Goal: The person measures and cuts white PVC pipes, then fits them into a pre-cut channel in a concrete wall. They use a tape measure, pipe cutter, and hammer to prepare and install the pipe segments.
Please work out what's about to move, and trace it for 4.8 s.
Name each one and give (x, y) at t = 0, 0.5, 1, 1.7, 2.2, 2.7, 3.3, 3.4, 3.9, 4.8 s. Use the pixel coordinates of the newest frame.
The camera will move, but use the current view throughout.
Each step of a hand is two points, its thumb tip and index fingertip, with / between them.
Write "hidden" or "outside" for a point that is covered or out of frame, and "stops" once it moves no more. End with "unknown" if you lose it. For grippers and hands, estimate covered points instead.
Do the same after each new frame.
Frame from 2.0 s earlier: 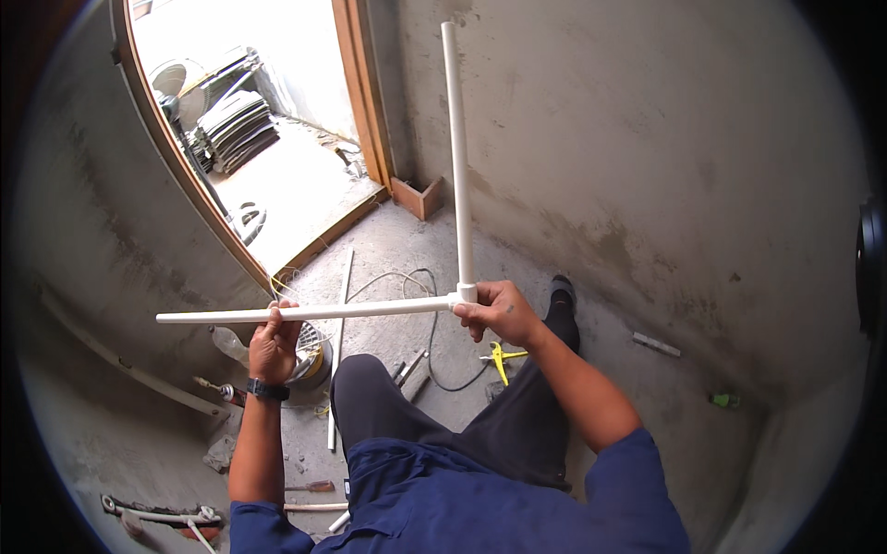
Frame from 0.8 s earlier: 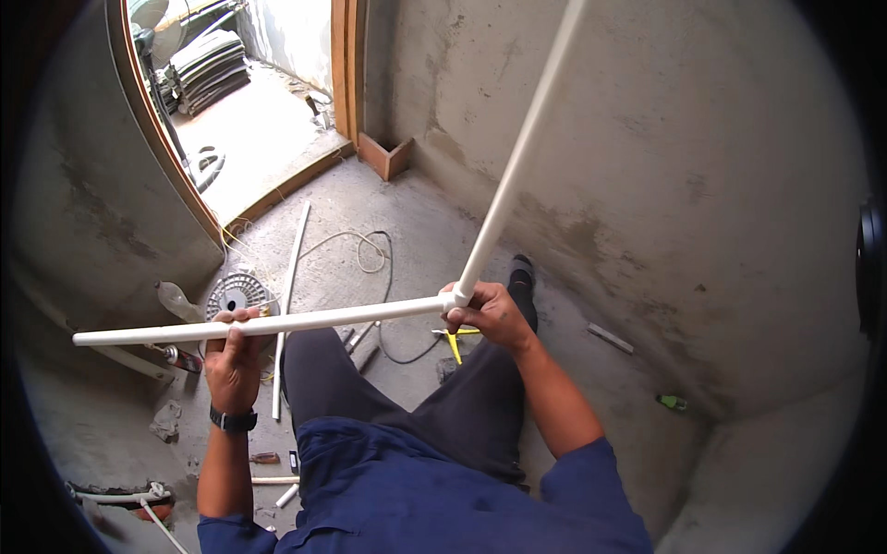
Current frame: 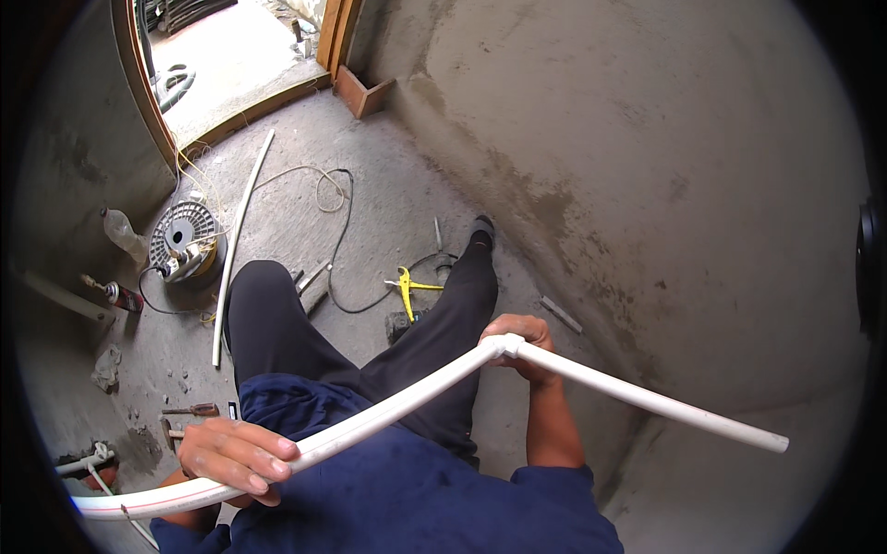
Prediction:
L-shaped white PVC pipe assembly: (507, 345) (439, 308) (324, 272) (378, 287) (384, 253) (425, 271) (452, 289) (444, 291) (437, 403) (409, 341)
left hand: (282, 498)/(264, 480) (120, 149)/(160, 99) outside outside outside outside outside outside unknown
right hand: (486, 364)/(485, 334) (438, 314)/(422, 294) (324, 274)/(312, 267) (404, 272)/(349, 263) (408, 231)/(366, 240) (402, 268)/(386, 249) (402, 289)/(395, 260) (395, 293)/(389, 265) (424, 360)/(406, 307) (417, 274)/(380, 248)

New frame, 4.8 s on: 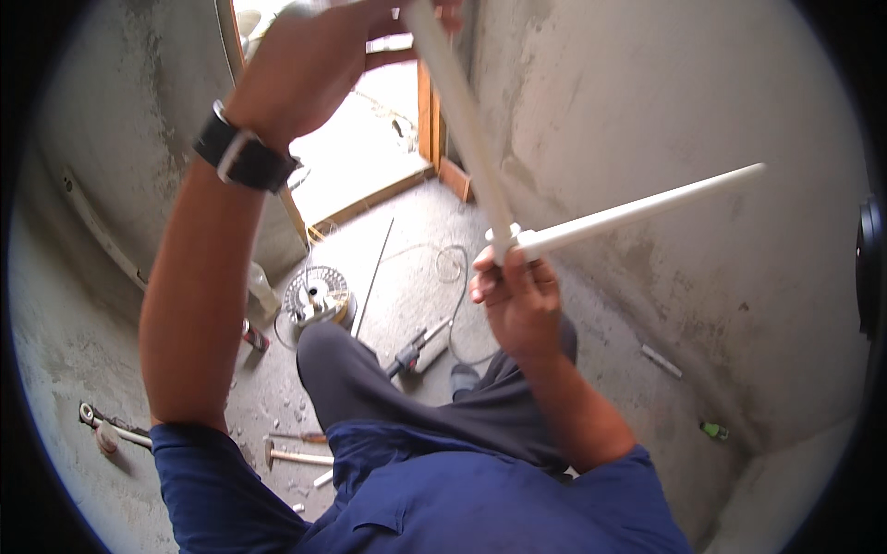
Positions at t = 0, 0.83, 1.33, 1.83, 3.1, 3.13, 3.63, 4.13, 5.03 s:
L-shaped white PVC pipe assembly: (509, 245) (369, 217) (369, 173) (447, 185) (513, 160) (513, 160) (508, 156) (485, 174) (474, 250)
left hand: outside (323, 53)/(333, 54) (356, 17)/(365, 29) (350, 46)/(349, 52) (333, 161)/(344, 159) (333, 162)/(344, 159) (334, 159)/(341, 154) (327, 179)/(331, 176) (303, 266)/(306, 258)
right hand: (515, 250)/(495, 240) (380, 227)/(368, 230) (364, 178)/(353, 183) (441, 196)/(438, 203) (510, 160)/(505, 172) (510, 159)/(505, 171) (506, 155)/(499, 163) (482, 173)/(478, 183) (467, 258)/(461, 255)

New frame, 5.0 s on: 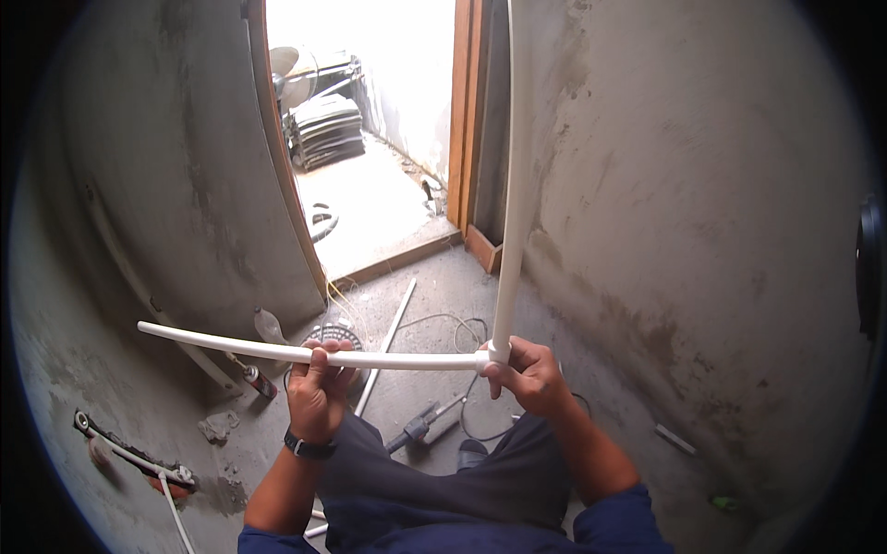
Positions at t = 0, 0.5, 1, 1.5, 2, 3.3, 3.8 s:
L-shaped white PVC pipe assembly: (493, 356) (423, 353) (419, 328) (411, 342) (389, 347) (381, 339) (380, 365)
left hand: (314, 351)/(317, 342) (245, 349)/(255, 332) (266, 264)/(276, 255) (331, 203)/(339, 201) (366, 223)/(368, 207) (382, 351)/(386, 327) (320, 180)/(304, 159)
right hand: (485, 366)/(479, 359) (441, 360)/(431, 348) (445, 333)/(425, 321) (436, 338)/(415, 336) (416, 345)/(395, 344) (489, 309)/(470, 314) (456, 327)/(450, 334)

